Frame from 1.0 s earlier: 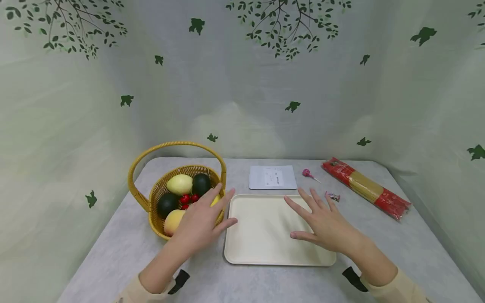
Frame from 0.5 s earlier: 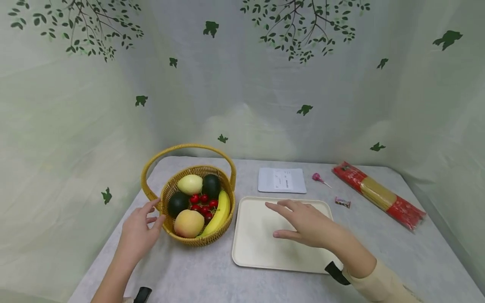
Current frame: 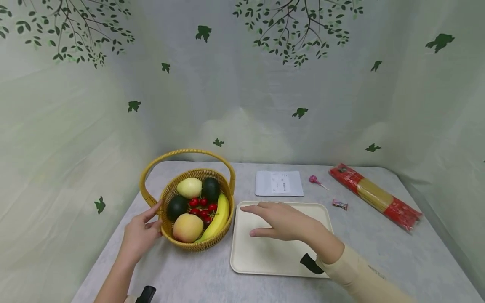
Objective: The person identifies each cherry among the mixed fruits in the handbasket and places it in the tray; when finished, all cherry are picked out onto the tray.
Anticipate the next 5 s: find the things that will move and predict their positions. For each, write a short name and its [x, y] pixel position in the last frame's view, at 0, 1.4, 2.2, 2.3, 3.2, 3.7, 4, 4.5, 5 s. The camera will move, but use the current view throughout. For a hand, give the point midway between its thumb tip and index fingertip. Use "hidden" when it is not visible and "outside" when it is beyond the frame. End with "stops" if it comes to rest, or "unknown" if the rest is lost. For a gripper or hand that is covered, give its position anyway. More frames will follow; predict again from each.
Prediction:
dark red cherry: [213, 208] hidden hidden hidden hidden [204, 195] [206, 192] [217, 190] [238, 196]
right hand: [239, 221] [201, 204] [201, 210] [201, 210] [201, 210] [194, 203] [195, 200] [207, 198] [229, 201]

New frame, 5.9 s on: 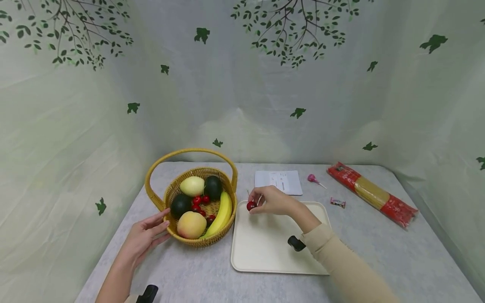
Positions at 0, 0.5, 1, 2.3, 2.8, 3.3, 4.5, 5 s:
dark red cherry: [252, 205] [248, 212] [244, 213] stops
right hand: [243, 209] [239, 214] [236, 214] [233, 200] [209, 203] [195, 202] [190, 205] [192, 210]

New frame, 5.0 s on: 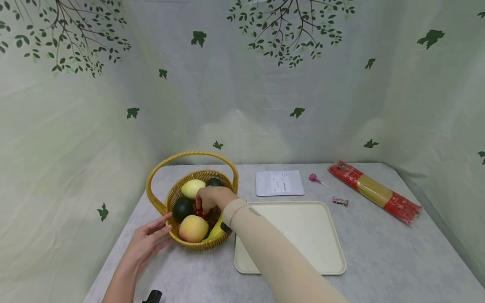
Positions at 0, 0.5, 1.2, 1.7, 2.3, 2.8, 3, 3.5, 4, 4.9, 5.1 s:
red cherry: hidden hidden hidden hidden [207, 195] [213, 197] [220, 196] [236, 197] [250, 198] [259, 212] [259, 213]
right hand: [194, 213] [199, 212] [196, 209] [197, 207] [197, 200] [202, 200] [209, 200] [227, 200] [241, 200] [252, 213] [252, 215]

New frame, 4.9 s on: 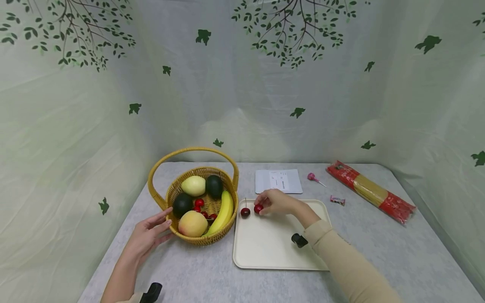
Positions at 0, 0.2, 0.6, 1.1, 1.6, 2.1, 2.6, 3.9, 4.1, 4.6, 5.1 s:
right hand: [251, 210] [251, 211] [250, 214] [250, 213] [241, 200] [213, 205] [199, 205] [190, 203] [189, 204] [189, 206] [192, 207]

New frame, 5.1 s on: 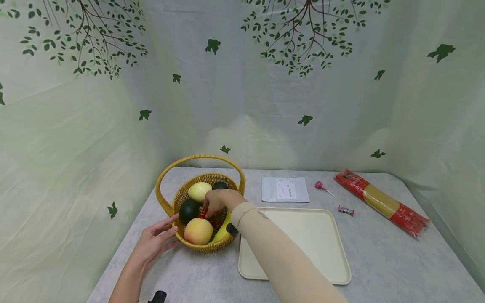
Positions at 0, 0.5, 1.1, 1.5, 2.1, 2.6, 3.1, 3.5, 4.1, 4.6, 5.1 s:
red cherry: hidden hidden [210, 212] [210, 211] [224, 206] [237, 205] [257, 201] [273, 203] [280, 215] [282, 235] [283, 235]
right hand: [198, 214] [200, 214] [202, 213] [202, 213] [216, 209] [227, 208] [247, 206] [262, 205] [272, 215] [273, 232] [274, 237]

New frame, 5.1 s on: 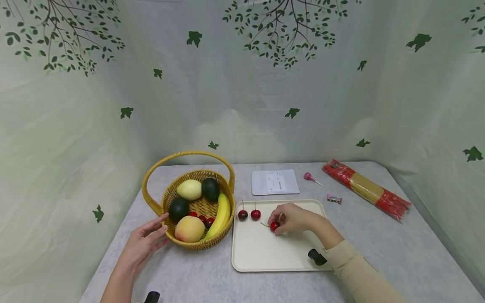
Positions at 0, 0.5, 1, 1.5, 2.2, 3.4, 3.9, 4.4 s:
red cherry: [274, 226] [271, 214] stops
right hand: [266, 230] [263, 217] [257, 215] [258, 215] [237, 206] [199, 222] stops

